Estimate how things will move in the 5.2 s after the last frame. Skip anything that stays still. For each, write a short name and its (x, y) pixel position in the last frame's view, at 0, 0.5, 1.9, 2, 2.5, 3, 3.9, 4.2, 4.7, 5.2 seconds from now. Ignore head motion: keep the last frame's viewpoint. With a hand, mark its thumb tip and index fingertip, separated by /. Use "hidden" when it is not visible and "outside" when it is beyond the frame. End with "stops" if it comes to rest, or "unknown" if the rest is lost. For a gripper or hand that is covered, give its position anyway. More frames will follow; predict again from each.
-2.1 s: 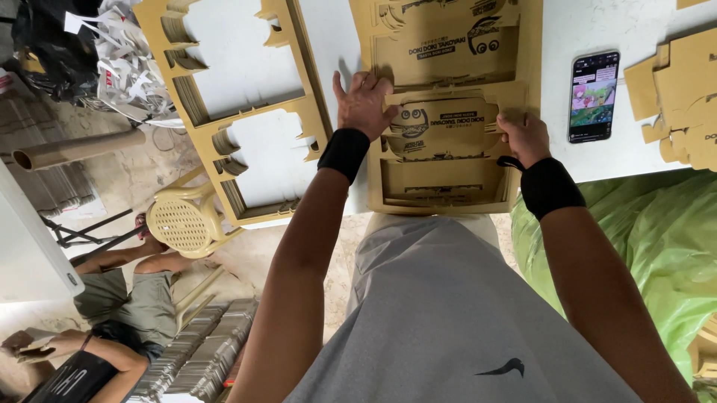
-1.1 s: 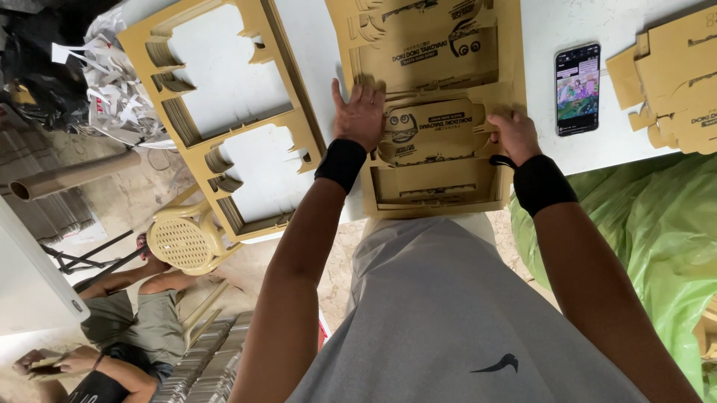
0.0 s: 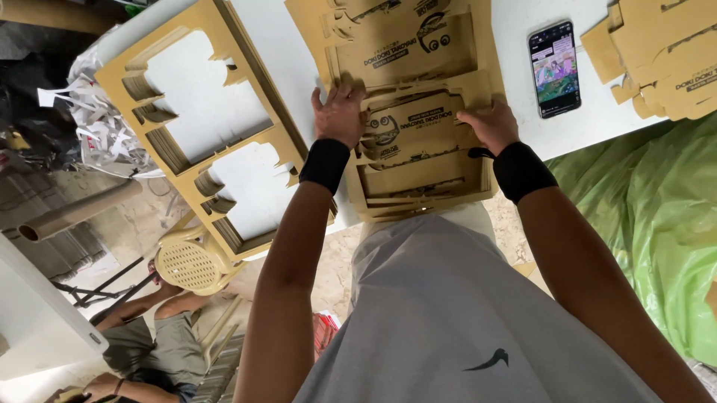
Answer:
left hand: (364, 112)/(364, 97) (366, 116)/(361, 85) (368, 128)/(357, 105) (370, 132)/(356, 106) (359, 124)/(357, 107) (370, 127)/(360, 113) (365, 111)/(363, 94) (367, 109)/(367, 87) (363, 108)/(365, 90) (371, 113)/(375, 88)
right hand: (452, 111)/(491, 101) (459, 112)/(474, 108) (453, 113)/(485, 102) (451, 113)/(488, 103) (453, 112)/(490, 103) (456, 113)/(492, 104) (460, 113)/(492, 104) (459, 113)/(490, 104) (459, 111)/(488, 103) (472, 105)/(497, 77)

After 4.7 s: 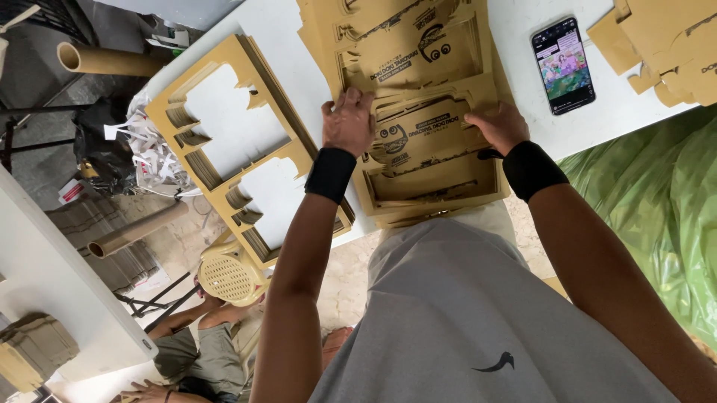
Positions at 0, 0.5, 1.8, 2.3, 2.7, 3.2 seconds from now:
brown die-cut cardboard waste frames: (419, 91) (419, 93) (413, 98) (435, 88) (492, 106) (568, 4)
left hand: (370, 118)/(371, 102) (376, 122)/(377, 98) (346, 173)/(325, 168) (368, 150)/(344, 129) (438, 179)/(363, 129) (373, 114)/(317, 87)
right hand: (463, 114)/(495, 104) (474, 107)/(495, 77) (578, 8)/outside (588, 14)/outside (666, 26)/(620, 5) outside

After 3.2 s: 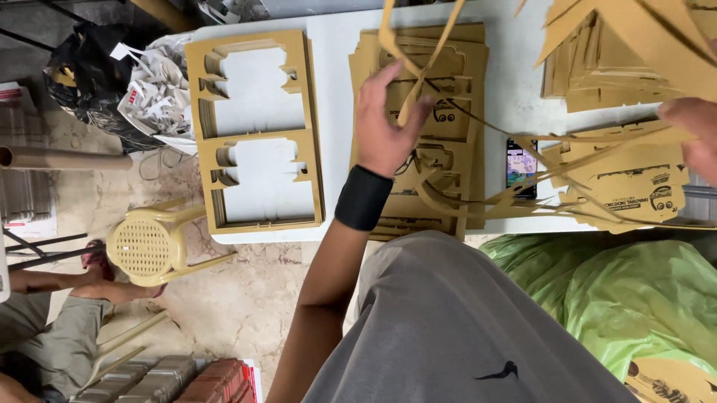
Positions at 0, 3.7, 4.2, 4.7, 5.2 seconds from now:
brown die-cut cardboard waste frames: (549, 112) (306, 119) (207, 140) (219, 143) (248, 138)
left hand: (429, 98)/(400, 62) (227, 154)/(210, 134) (127, 165)/(109, 150) (140, 158)/(128, 141) (193, 148)/(185, 132)

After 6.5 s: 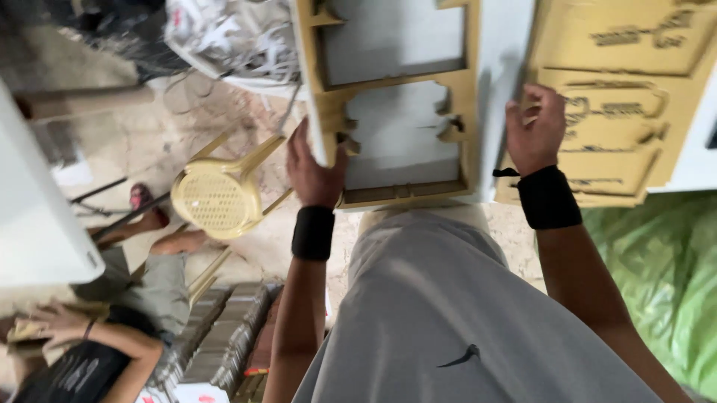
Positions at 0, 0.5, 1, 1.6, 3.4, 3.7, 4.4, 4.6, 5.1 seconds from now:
brown die-cut cardboard waste frames: (614, 76) (614, 76) (621, 78) (613, 84) outside (577, 140) (419, 144) (409, 122) (401, 88)
left hand: (342, 148)/(307, 116) (493, 145)/(503, 126) (565, 88)/(574, 51) (568, 98)/(563, 78) outside (499, 208)/(489, 187) (343, 188)/(328, 170) (331, 165)/(321, 146) (340, 122)/(324, 98)
right hand: (514, 103)/(530, 86) (661, 138)/(665, 127) (699, 92)/(696, 74) (676, 100)/(695, 84) outside (697, 132)/outside (519, 147)/(535, 118) (510, 122)/(531, 91) (465, 93)/(480, 68)

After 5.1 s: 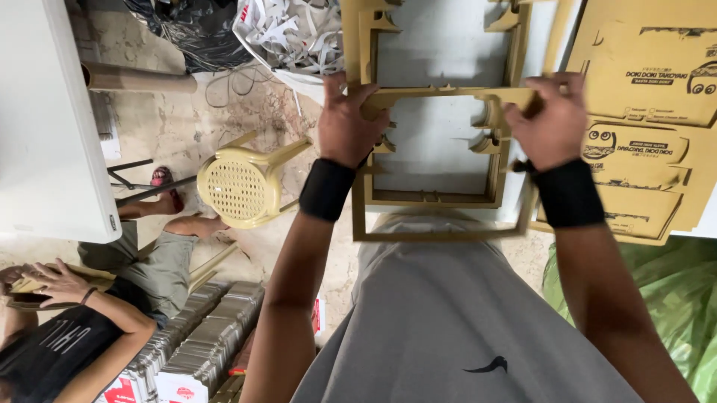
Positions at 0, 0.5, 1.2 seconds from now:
right hand: (507, 102)/(524, 80) (490, 100)/(502, 88) (487, 103)/(501, 88)

